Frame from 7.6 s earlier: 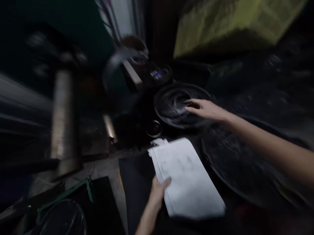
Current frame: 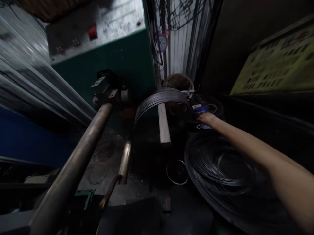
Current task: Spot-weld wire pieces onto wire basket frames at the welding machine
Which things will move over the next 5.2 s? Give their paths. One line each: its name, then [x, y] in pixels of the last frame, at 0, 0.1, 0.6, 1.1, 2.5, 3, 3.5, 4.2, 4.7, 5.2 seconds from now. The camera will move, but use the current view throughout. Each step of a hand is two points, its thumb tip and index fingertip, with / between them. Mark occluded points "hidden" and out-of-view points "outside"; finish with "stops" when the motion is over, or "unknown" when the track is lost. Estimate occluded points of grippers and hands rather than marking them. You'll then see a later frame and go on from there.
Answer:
left hand: [188, 209]/[190, 209] [200, 228]/[198, 213] unknown
right hand: [199, 119]/[199, 118] [213, 114]/[209, 111] unknown

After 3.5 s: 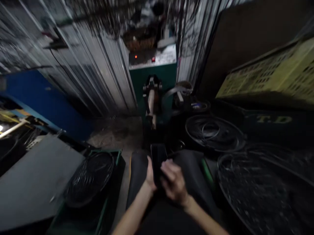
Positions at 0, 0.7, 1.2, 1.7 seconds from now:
black smartphone: [159, 163] [182, 94] outside [141, 19]
right hand: [168, 176]/[166, 165] [192, 84]/[191, 87] outside [144, 10]/[145, 10]

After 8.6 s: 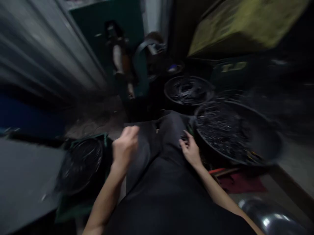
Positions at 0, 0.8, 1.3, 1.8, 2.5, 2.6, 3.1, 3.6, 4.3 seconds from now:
round wire basket frame: [217, 121] [217, 121] [217, 121] [220, 119] [231, 101] [222, 101] [157, 138] stops
left hand: [133, 136]/[138, 133] [131, 145]/[125, 141] [160, 115]/[158, 112] unknown
right hand: [179, 142]/[183, 133] [184, 148]/[185, 138] [261, 128]/[259, 131] [232, 108]/[233, 113] [242, 83]/[242, 88] [233, 78]/[232, 84] [163, 119]/[165, 122] [166, 118]/[166, 120] [175, 146]/[176, 144]

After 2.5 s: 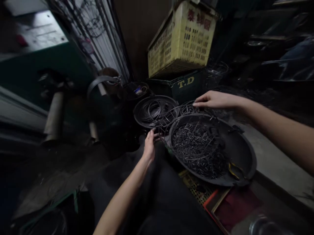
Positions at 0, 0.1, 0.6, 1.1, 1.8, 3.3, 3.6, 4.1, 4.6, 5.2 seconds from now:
round wire basket frame: [189, 128] [179, 132] [133, 190] [132, 188] [133, 186] [135, 184] [135, 183] [132, 184] [130, 187] [126, 184]
left hand: [151, 129]/[156, 128] [139, 134]/[144, 131] [84, 194]/[95, 184] [89, 196]/[100, 187] [98, 194]/[104, 187] [109, 194]/[99, 183] [111, 193]/[98, 182] [110, 200]/[93, 185] [108, 214]/[86, 186] [103, 202]/[90, 184]
right hand: [191, 106]/[193, 108] [180, 106]/[183, 108] [133, 161]/[138, 161] [138, 155]/[138, 158] [156, 195]/[158, 187] [155, 162]/[159, 158] [152, 160]/[155, 157] [146, 164]/[149, 164] [152, 168]/[154, 161] [141, 169]/[144, 161]

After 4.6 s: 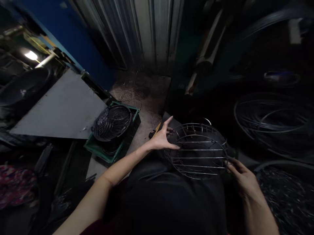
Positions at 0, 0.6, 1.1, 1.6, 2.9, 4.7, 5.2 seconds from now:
round wire basket frame: [198, 151] [192, 145] [192, 145] [193, 146] [201, 148] [231, 88] [208, 107]
left hand: [179, 149]/[171, 117] [171, 136]/[164, 116] [171, 135]/[165, 115] [174, 135]/[166, 116] [163, 153]/[164, 151] [182, 99]/[175, 84] [174, 99]/[173, 94]
right hand: [224, 161]/[224, 157] [224, 153]/[222, 148] [224, 153]/[221, 149] [221, 152]/[220, 149] [244, 145]/[238, 140] unknown

